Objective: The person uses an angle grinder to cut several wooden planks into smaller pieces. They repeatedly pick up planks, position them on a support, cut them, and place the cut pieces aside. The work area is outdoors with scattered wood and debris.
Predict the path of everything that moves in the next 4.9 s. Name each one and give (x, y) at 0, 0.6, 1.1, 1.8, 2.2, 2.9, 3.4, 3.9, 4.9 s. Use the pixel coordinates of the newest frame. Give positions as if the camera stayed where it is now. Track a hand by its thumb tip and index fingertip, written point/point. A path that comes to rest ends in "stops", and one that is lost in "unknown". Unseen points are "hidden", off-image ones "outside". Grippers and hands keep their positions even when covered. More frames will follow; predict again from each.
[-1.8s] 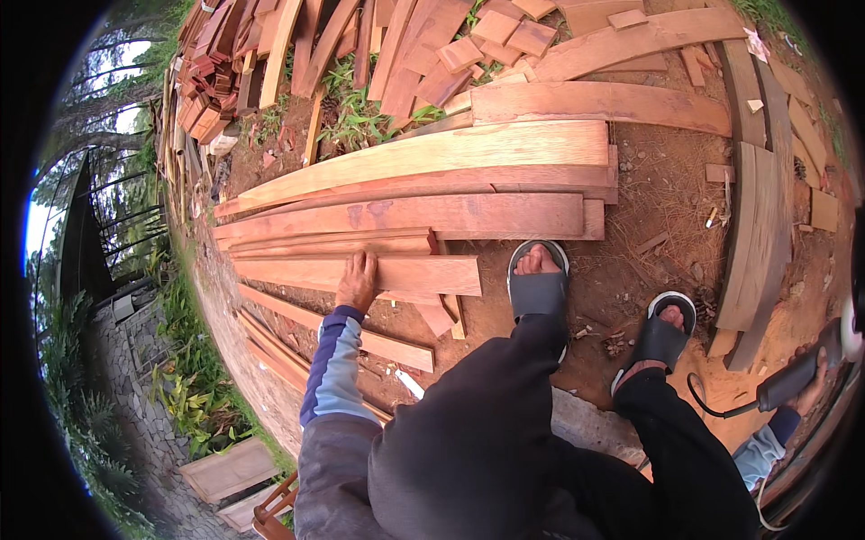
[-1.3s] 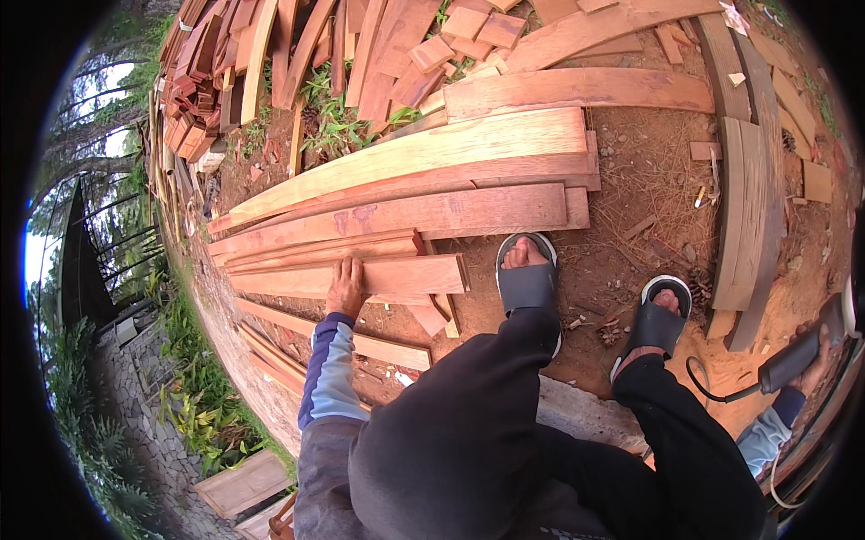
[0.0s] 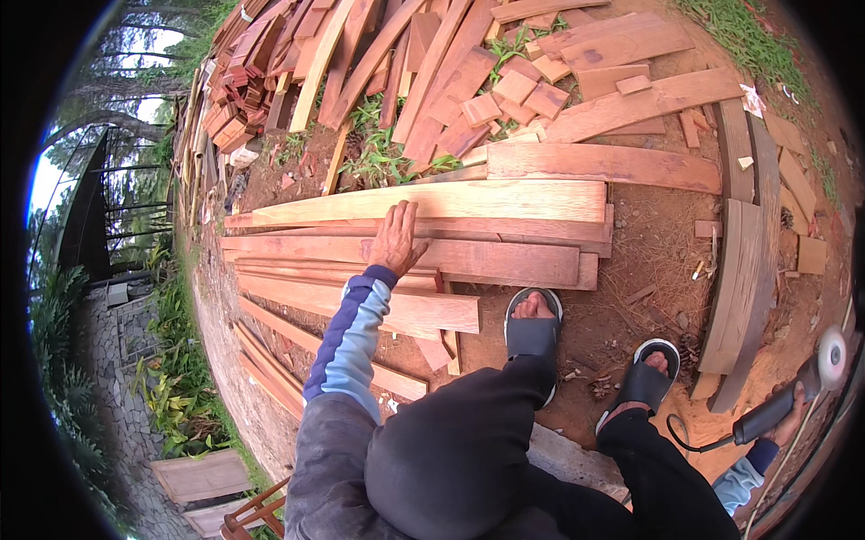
angle grinder: (795, 394) (791, 400) (796, 403) (789, 415) (789, 407) (784, 387) (778, 372) (771, 356) (763, 353)
long pale wooden plank: (422, 200) (418, 202) (467, 205) (547, 248) (563, 237) (593, 238) stops
left hand: (427, 245)/(411, 204) (426, 224)/(422, 181) (469, 225)/(467, 187) (593, 272)/(602, 236) (588, 258)/(605, 227) (653, 276)/(672, 229) (653, 275)/(669, 232) (655, 275)/(664, 238) (656, 275)/(664, 238)
right hand: (799, 383)/(792, 382) (796, 384)/(787, 384) (798, 397)/(789, 397) (792, 407)/(783, 407) (792, 401)/(783, 400) (780, 383)/(780, 383) (769, 375)/(775, 366) (758, 366)/(776, 355) (750, 370)/(771, 358)

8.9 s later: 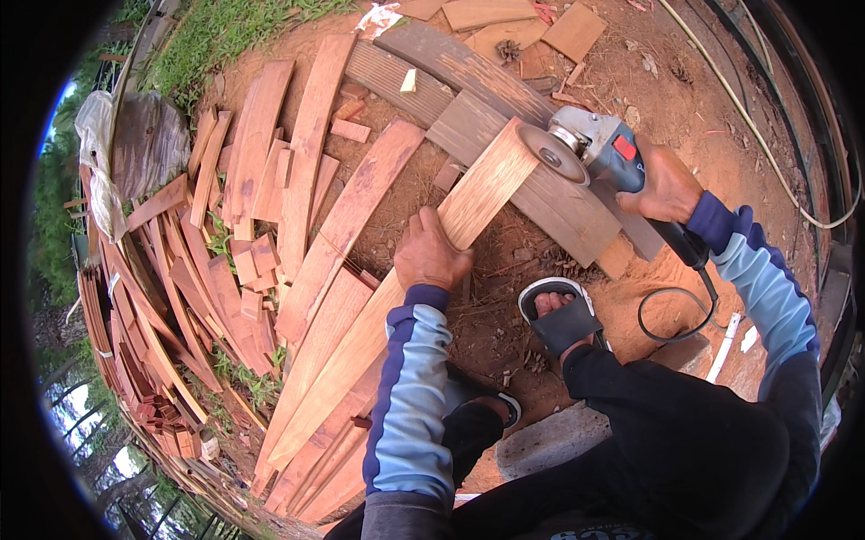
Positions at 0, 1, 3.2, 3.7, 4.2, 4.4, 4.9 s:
angle grinder: (618, 163) (617, 161) (610, 149) (607, 145) (604, 144) stops
right hand: (626, 197)/(632, 153) (624, 193)/(635, 155) (616, 183)/(626, 146) (616, 181)/(626, 145) (614, 179)/(620, 139) (612, 174)/(619, 139) (611, 174)/(611, 125)

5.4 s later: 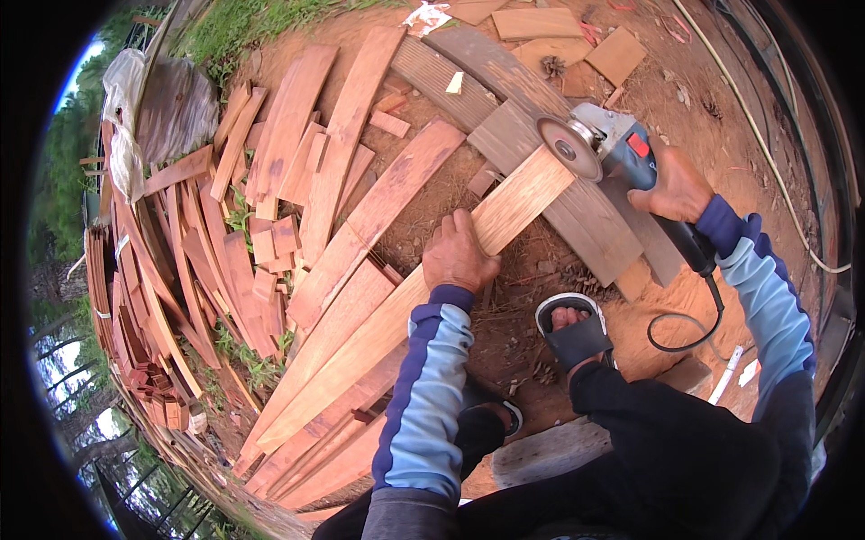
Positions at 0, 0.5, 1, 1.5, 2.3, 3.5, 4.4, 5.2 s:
angle grinder: (631, 161) (633, 165) (633, 157) (646, 169) (646, 171) (637, 158) (650, 183) (645, 182)
right hand: (638, 194)/(643, 149) (635, 191)/(640, 151) (635, 182)/(638, 146) (645, 199)/(650, 164) (642, 201)/(651, 165) (636, 185)/(638, 151) (650, 211)/(660, 175) (648, 213)/(657, 175)

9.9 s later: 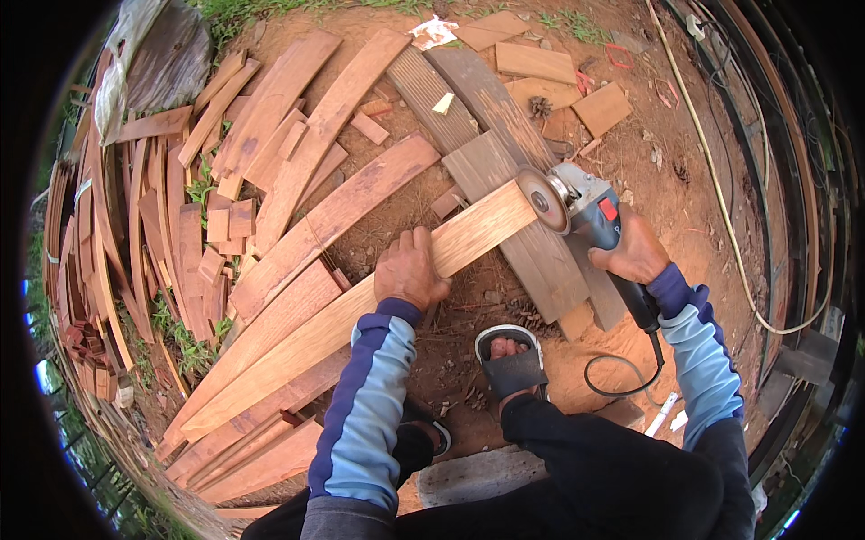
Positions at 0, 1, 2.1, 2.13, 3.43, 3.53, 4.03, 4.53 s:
angle grinder: (597, 224) (596, 219) (595, 215) (594, 214) (636, 201) (654, 206) (681, 236) (681, 240)
long pale wooden plank: (361, 302) (361, 303) (358, 306) (359, 306) (358, 300) (367, 298) (384, 282) (392, 280)
left hand: (440, 275)/(421, 245) (442, 278)/(422, 245) (442, 277)/(423, 245) (442, 277)/(423, 245) (451, 274)/(420, 232) (462, 267)/(432, 220) (519, 231)/(531, 214) (507, 194)/(498, 187)
right hand: (598, 251)/(612, 217) (596, 245)/(610, 212) (593, 240)/(609, 212) (592, 240)/(609, 212) (625, 214)/(636, 195) (643, 216)/(654, 201) (668, 239)/(664, 245) (673, 239)/(667, 247)

